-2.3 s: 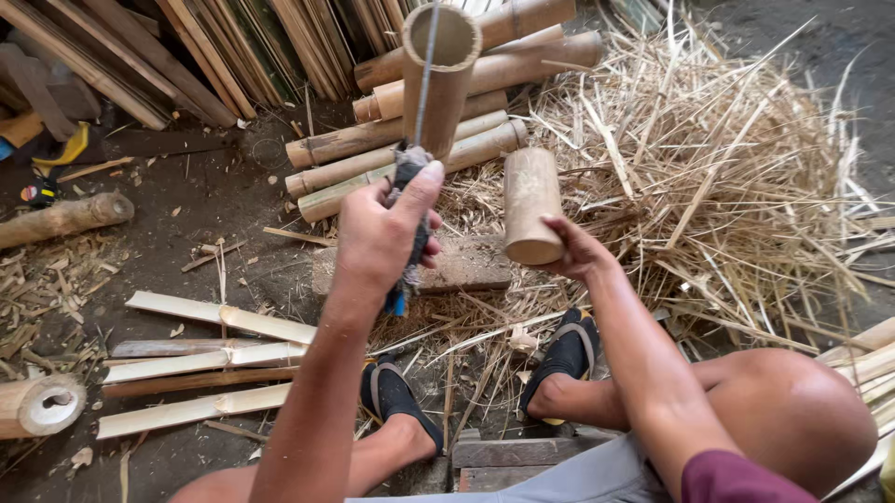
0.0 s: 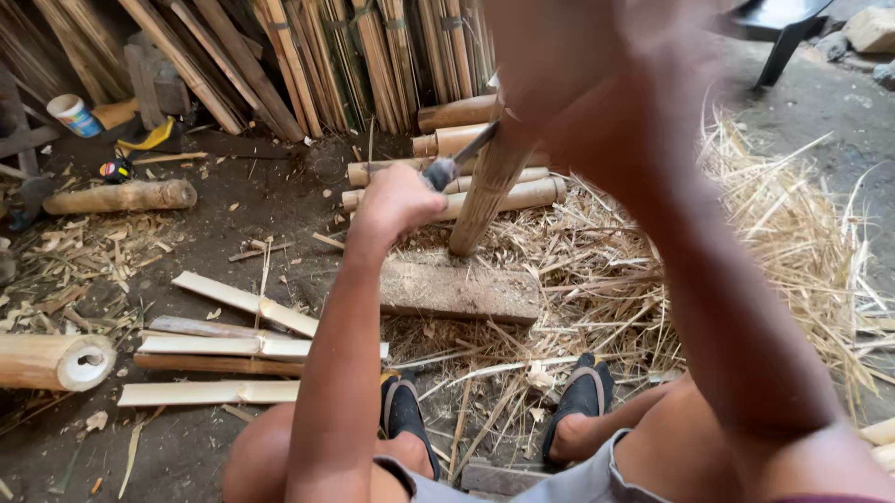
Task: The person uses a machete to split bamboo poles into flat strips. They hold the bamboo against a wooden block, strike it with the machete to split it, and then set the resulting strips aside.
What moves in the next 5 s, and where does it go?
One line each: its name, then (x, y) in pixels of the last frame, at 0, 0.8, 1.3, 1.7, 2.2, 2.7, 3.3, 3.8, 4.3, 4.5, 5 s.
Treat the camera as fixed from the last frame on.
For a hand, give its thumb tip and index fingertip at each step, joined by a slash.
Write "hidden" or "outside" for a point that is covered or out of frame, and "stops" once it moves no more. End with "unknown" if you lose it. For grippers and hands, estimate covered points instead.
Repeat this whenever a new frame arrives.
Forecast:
machete with blue-tipped handle: (468, 151) (434, 167) (435, 155) (444, 172) (451, 159) (435, 177) (434, 184) (429, 208) (446, 180) (431, 197) (433, 181)
short wooden log mallet: (552, 56) (589, 89) (535, 61) (591, 50) (681, 33) (460, 107) (453, 112) (431, 152) (503, 85) (532, 59) (541, 103)
left hand: (425, 211)/(421, 210) (396, 219)/(393, 220) (394, 218)/(389, 220) (400, 223)/(396, 226) (414, 208)/(405, 212) (435, 212)/(425, 211) (437, 212)/(432, 217) (434, 206)/(428, 211) (417, 236)/(414, 233) (421, 233)/(415, 233) (425, 225)/(421, 226)
right hand: (514, 119)/outside (592, 115)/(644, 37) (539, 115)/(594, 18) unknown

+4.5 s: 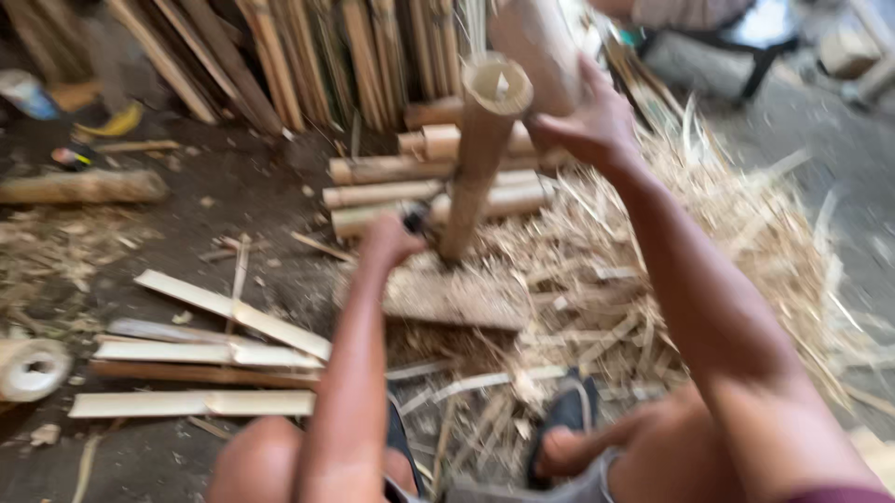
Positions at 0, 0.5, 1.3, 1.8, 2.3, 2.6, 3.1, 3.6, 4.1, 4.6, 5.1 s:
machete with blue-tipped handle: (431, 198) (434, 182) (427, 224) (499, 252) (542, 256) (554, 260) (506, 268) (490, 266) (453, 210) (410, 232) (395, 213)
short wooden log mallet: (538, 59) (544, 103) (562, 160) (562, 278) stops
bamboo pole: (478, 156) (478, 156) (478, 156) (586, 147) (671, 153) (700, 157) (567, 173) (428, 191) (447, 296) (435, 304) (418, 281)
left hand: (420, 235)/(413, 235) (425, 227)/(420, 229) (432, 257)/(419, 263) (519, 228)/(496, 151) (620, 211)/(634, 162) (612, 209)/(615, 164) (483, 198)/(486, 156) (441, 164)/(389, 135) (440, 280)/(440, 270) (439, 282)/(440, 266) (437, 269)/(435, 253)
right hand: (538, 130)/(591, 38) (542, 148)/(588, 84) (558, 189)/(602, 158) (477, 277)/(480, 282) (538, 301)/(548, 295) (547, 297)/(559, 293) (512, 296)/(515, 290) (491, 308)/(498, 298) (492, 330)/(498, 303) (465, 342)/(468, 302) (455, 302)/(472, 286)

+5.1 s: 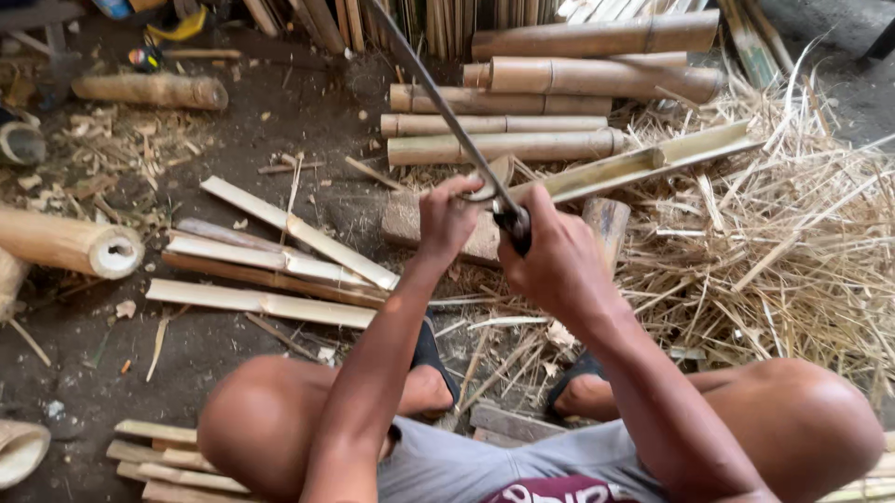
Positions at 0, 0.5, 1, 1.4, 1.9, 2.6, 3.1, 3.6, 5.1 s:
machete with blue-tipped handle: (454, 129) (466, 86) (539, 199) (522, 94) (500, 130) (578, 242) (579, 221) (654, 226) (234, 342)
bamboo pole: (482, 189) (488, 144) (516, 185) (553, 105) (540, 99) (649, 141) (524, 107) (611, 170) (150, 393)
left hand: (482, 206)/(483, 189) (414, 94)/(409, 69) (470, 74)/(467, 73) outside/(473, 7) (468, 71)/(462, 65) (649, 154)/(635, 156) (563, 116)/(570, 95) (602, 191)/(586, 169) (218, 387)/(212, 405)
right hand: (506, 232)/(527, 217) (526, 173)/(532, 155) (548, 178)/(552, 173) (608, 135)/(626, 139) (557, 178)/(566, 187) (567, 259)/(587, 238) (563, 276)/(574, 269) (602, 264)/(610, 271) (271, 373)/(284, 354)

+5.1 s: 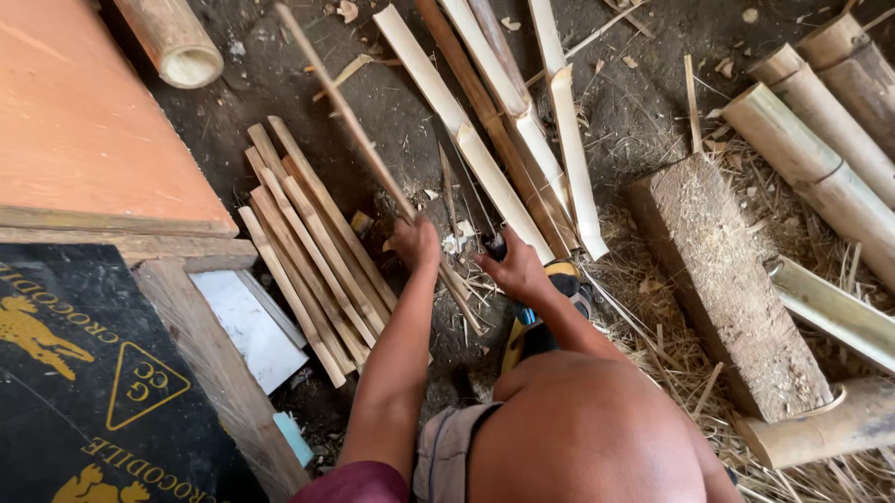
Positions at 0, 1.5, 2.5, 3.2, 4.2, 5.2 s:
machete with blue-tipped handle: (473, 203) (449, 194) outside outside outside outside
bamboo pole: (380, 170) (372, 167) hidden hidden (508, 449) (508, 449)
split bamboo half: (832, 307) (832, 307) outside outside outside outside
bamboo strip: hidden (342, 156) hidden hidden (458, 404) (458, 404)
left hand: (425, 216)/(408, 221) (430, 254)/(396, 256) outside outside outside outside
right hand: (477, 263)/(496, 251) (467, 256)/(484, 236) outside outside outside outside

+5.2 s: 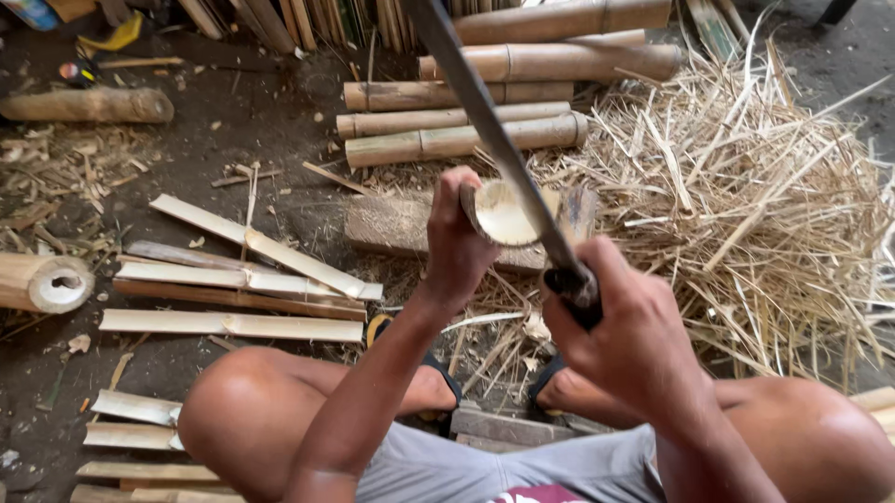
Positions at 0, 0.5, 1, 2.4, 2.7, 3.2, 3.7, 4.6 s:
machete with blue-tipped handle: (496, 147) (463, 98) (604, 68) (579, 177) (489, 252) (520, 201) (491, 146) (469, 134)
split bamboo half: (506, 214) (491, 153) (532, 69) (470, 89) (468, 82) (399, 106) (464, 197) (477, 192)
left hand: (517, 206)/(479, 181) (455, 186)/(433, 160) outside (496, 62)/(468, 8) (490, 67)/outside (463, 109)/(370, 78) (466, 199)/(471, 185) (479, 195)/(482, 183)
right hand: (539, 278)/(559, 260) (535, 199)/(543, 187) (592, 135)/(599, 113) (568, 226)/(568, 239) (504, 294)/(509, 301) (508, 259)/(520, 254) (502, 256)/(514, 227) (509, 246)/(534, 228)

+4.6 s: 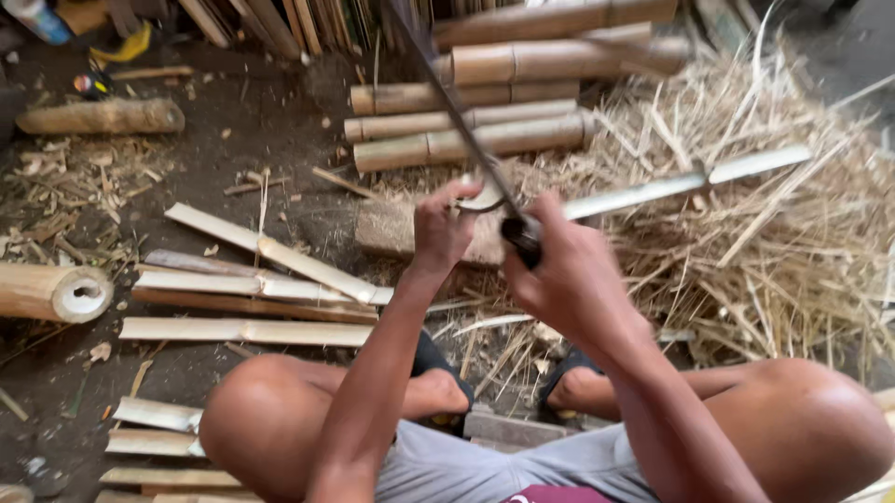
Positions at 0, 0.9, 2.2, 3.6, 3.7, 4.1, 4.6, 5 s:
machete with blue-tipped handle: (468, 140) (440, 50) (565, 171) (621, 159) (637, 157) (681, 175) (641, 160) (459, 156)
split bamboo half: (478, 196) (477, 87) (288, 130) (568, 120) (566, 114) (657, 161) (625, 154) (397, 156)
bamboo strip: (678, 183) (678, 183) (678, 183) (678, 183) (678, 183) (678, 183) (765, 60) (417, 123)
bamboo strip: hidden hidden (618, 166) (618, 93) (615, 82) (713, 142) (687, 136) (411, 148)
left hand: (480, 198)/(483, 187) outside (395, 160)/(368, 154) (522, 167)/(513, 146) (532, 158)/(523, 137) (597, 209)/(594, 178) (529, 196)/(538, 170) (358, 251)/(337, 217)
right hand: (511, 249)/(535, 230) (514, 144)/(529, 144) (548, 230)/(557, 224) (581, 194)/(586, 201) (592, 192)/(597, 199) (625, 207)/(629, 213) (587, 197)/(592, 202) (418, 212)/(430, 212)

